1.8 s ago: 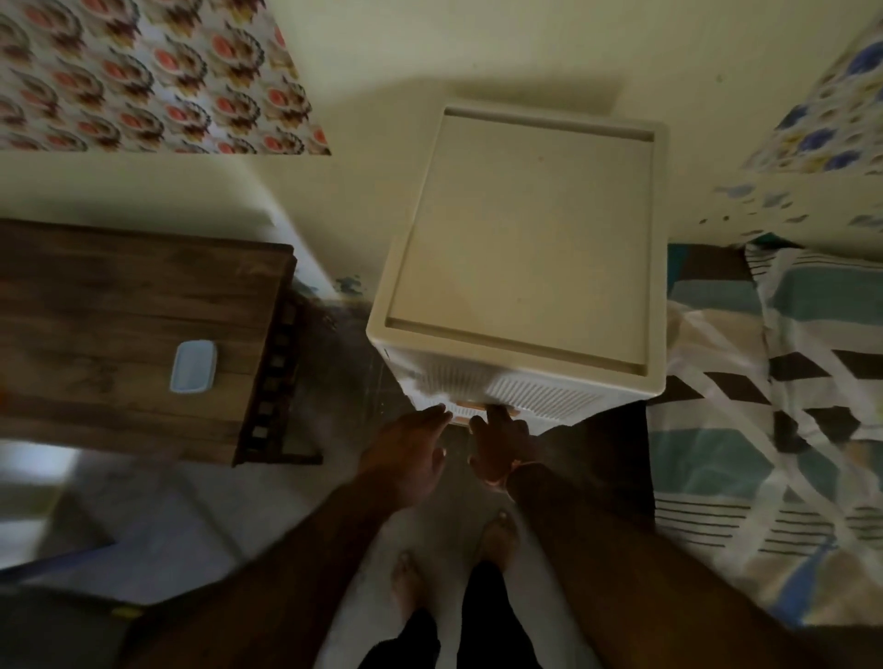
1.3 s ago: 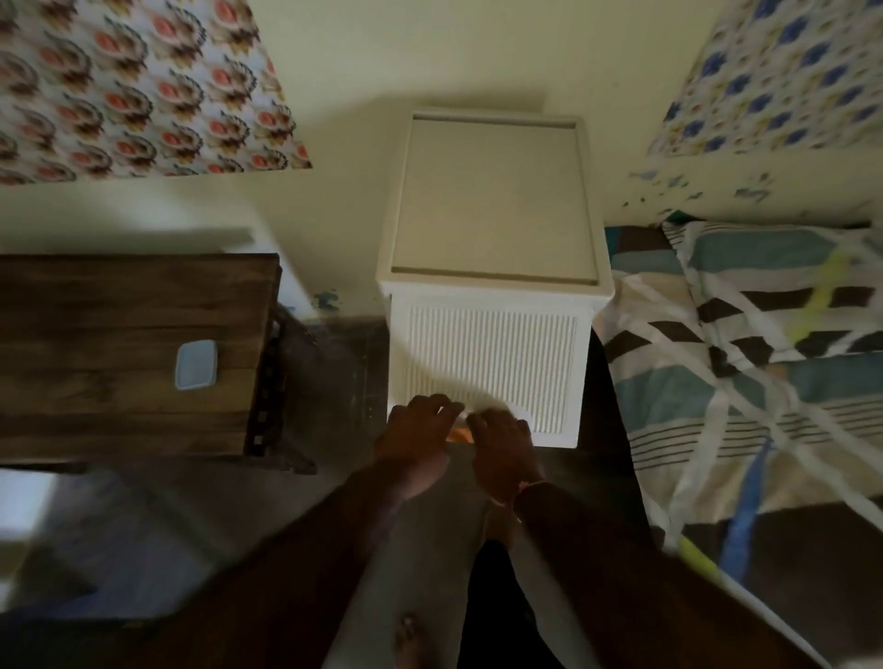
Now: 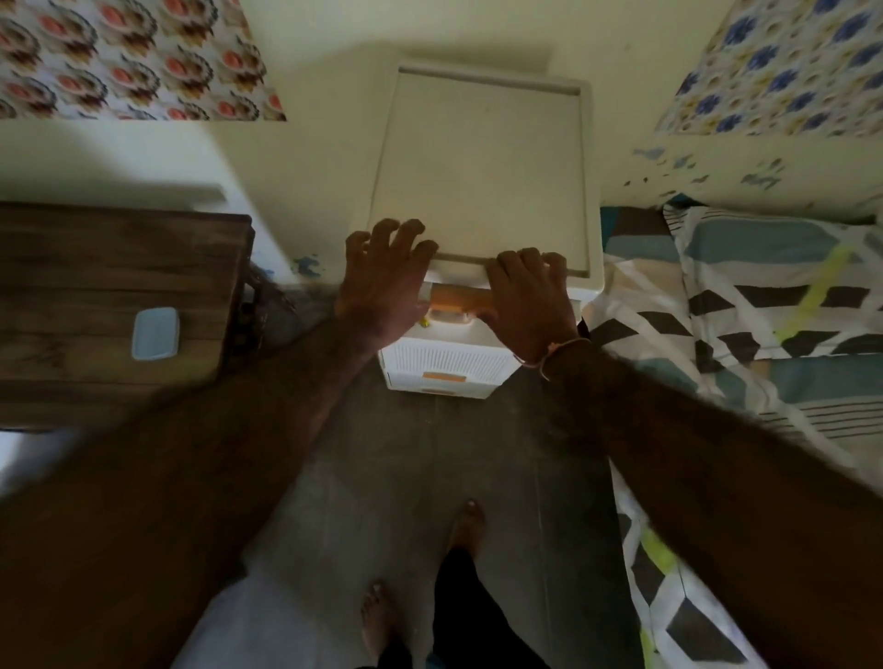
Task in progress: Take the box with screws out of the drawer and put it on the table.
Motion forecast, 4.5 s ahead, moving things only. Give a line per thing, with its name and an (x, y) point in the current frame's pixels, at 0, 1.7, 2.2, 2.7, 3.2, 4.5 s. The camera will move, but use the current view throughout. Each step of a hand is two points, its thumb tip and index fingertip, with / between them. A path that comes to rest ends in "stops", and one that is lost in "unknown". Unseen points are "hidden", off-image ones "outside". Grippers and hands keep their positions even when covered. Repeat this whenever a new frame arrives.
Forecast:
white ribbed drawer flap with orange handle: (462, 295) (467, 297) (467, 297) (467, 297) (467, 297) (472, 324)
cream plastic box with screws: hidden (453, 322) (452, 348) (444, 355) (505, 208) (500, 192)
yellow screwdriver: hidden hidden (420, 334) (398, 350) (451, 204) (460, 207)
right hand: (476, 312)/(498, 271) (469, 328)/(467, 330) (462, 378)/(467, 380) (467, 400)/(462, 412) (529, 234)/(526, 243) (480, 378)/(479, 349)

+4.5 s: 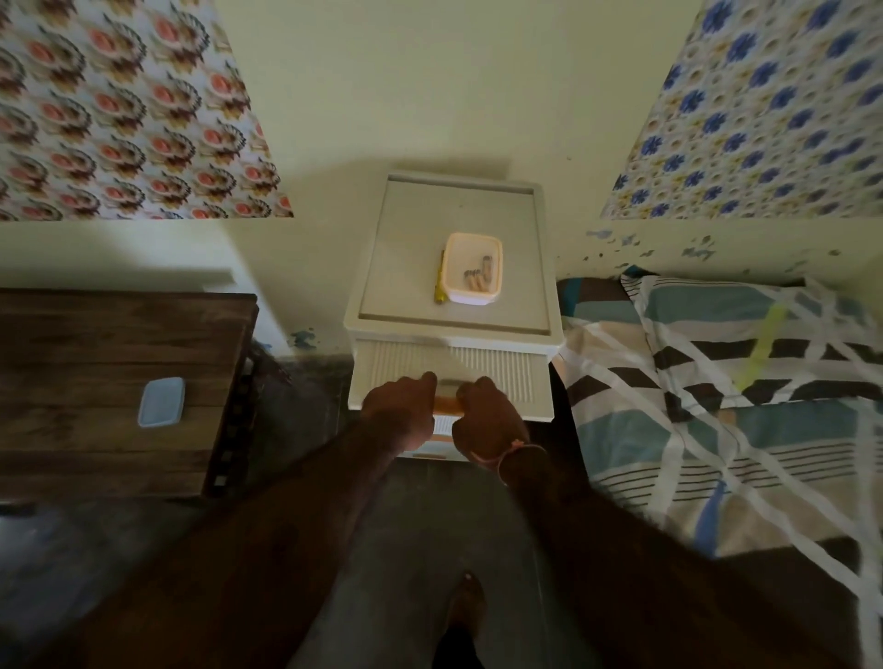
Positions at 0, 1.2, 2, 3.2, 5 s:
white ribbed drawer flap with orange handle: (453, 375) (445, 384) (444, 402) stops
cream plastic box with screws: (472, 268) (472, 268) (472, 268) (472, 268) (86, 397)
yellow screwdriver: (440, 280) (440, 280) (440, 280) (440, 280) outside
left hand: (430, 407)/(431, 385) (421, 430)/(419, 408) (420, 431)/(425, 408) (452, 307)/(431, 264) outside
right hand: (461, 421)/(460, 397) (451, 435)/(449, 405) (443, 435)/(446, 402) (499, 271)/(511, 268) (101, 389)/(124, 389)

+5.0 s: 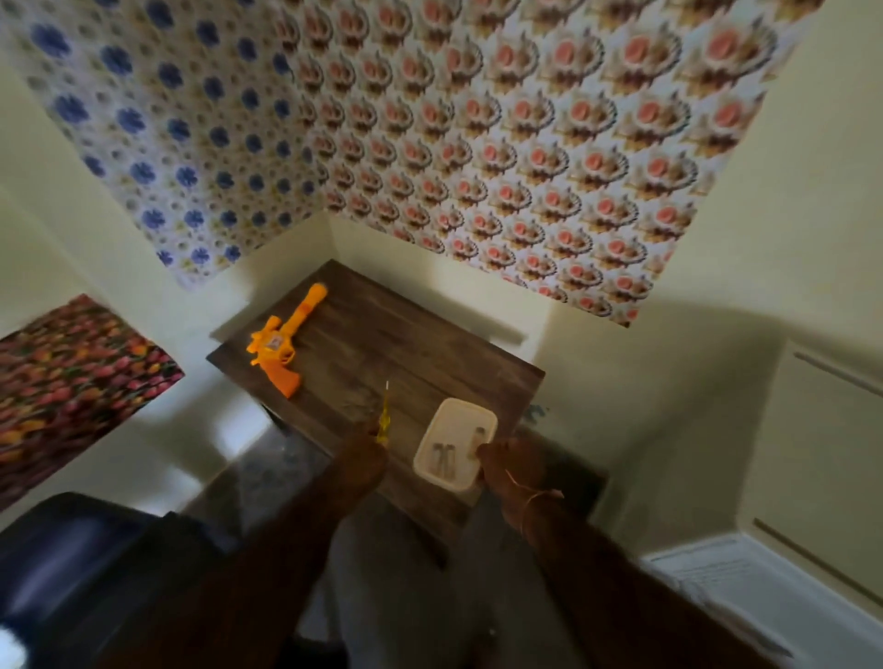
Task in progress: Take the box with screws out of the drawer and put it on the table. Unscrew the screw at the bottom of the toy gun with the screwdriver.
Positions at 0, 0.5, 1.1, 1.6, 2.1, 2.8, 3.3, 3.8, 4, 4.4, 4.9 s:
cream plastic box with screws: (455, 444) (420, 419) (401, 413) stops
yellow screwdriver: (384, 419) (374, 392) (373, 404) (375, 402) (377, 406) hidden hidden hidden hidden hidden hidden
left hand: (391, 453)/(389, 442) (365, 416)/(372, 405) (366, 413)/(366, 413) (368, 411)/(365, 409) (373, 410)/(371, 412) (374, 410)/(370, 413) (375, 358)/(378, 351) (362, 233)/(356, 216) (374, 181)/(365, 152) (371, 143)/(365, 120) (347, 138)/(353, 127)
right hand: (476, 450)/(482, 452) (435, 424)/(444, 414) (414, 413)/(421, 418) (412, 420)/(415, 424) (414, 426)/(421, 430) (414, 410)/(423, 413) (418, 359)/(439, 351) (392, 225)/(407, 205) (398, 156)/(414, 132) (400, 116)/(422, 96) (367, 147)/(382, 128)

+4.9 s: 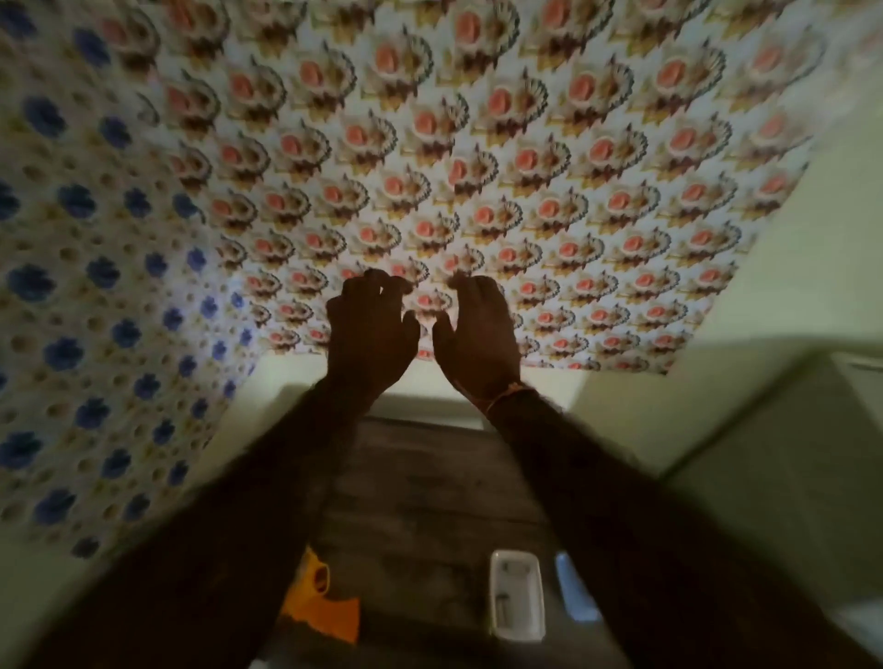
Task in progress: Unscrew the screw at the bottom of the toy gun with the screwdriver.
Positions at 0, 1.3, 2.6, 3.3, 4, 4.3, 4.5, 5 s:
yellow screwdriver: hidden (480, 606) (480, 606) (480, 606) (480, 606) (473, 602) (473, 588) (451, 600)
orange and yellow toy gun: (312, 586) (312, 586) (324, 481) (365, 464) (387, 483) stops
left hand: (407, 311)/(399, 289) (419, 497)/(418, 480) (287, 588)/(287, 589) (333, 615)/(350, 600) (369, 629)/(377, 591) (369, 616)/(377, 577) (367, 618)/(374, 580) (366, 616)/(368, 579)
right hand: (444, 317)/(452, 284) (433, 507)/(443, 479) (332, 650)/(343, 593) (374, 662)/(382, 623) (474, 629)/(479, 587) (469, 620)/(477, 585) (457, 617)/(465, 594) (431, 632)/(437, 611)

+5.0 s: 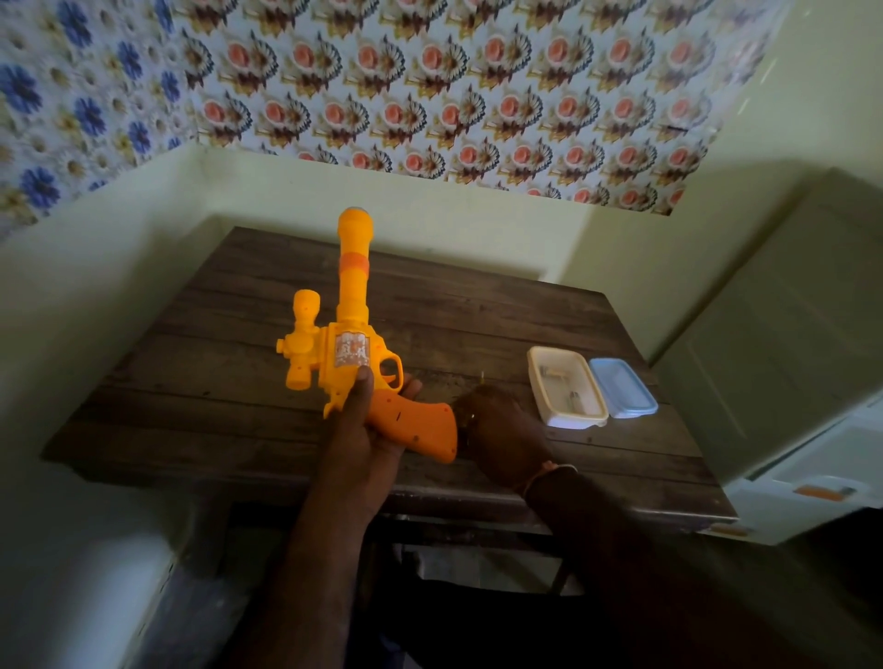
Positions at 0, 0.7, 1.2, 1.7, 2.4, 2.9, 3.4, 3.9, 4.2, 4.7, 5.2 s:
yellow screwdriver: (479, 390) (475, 367) (435, 386) (430, 392) (423, 415) (420, 415) (418, 415) (417, 413) (420, 415) (418, 408) (418, 404)
orange and yellow toy gun: (352, 348) (334, 351) stops
left hand: (371, 375)/(362, 359) (356, 375)/(356, 362) (347, 374)/(365, 368) (351, 375)/(364, 367) (376, 380)/(372, 365) stops
right hand: (452, 429)/(456, 412) (463, 375)/(471, 363) (424, 396)/(425, 385) (418, 405)/(432, 347) (422, 382)/(425, 392) (408, 385)/(417, 391) (402, 384)/(409, 394) (405, 392)/(395, 374) (403, 387)/(408, 379) (404, 368)/(411, 376) (413, 396)/(398, 380)

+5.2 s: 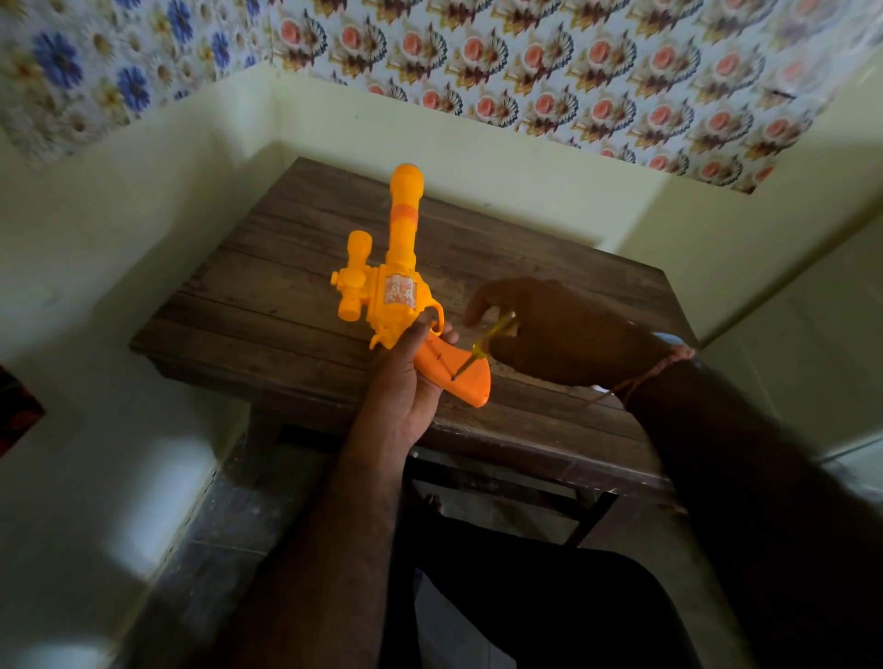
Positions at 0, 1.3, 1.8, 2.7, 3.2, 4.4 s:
right hand: (480, 334)/(467, 317) (478, 304)/(479, 305) (467, 323)/(456, 302) (469, 316)/(472, 308) (477, 313)/(476, 308) (472, 310)/(480, 301)

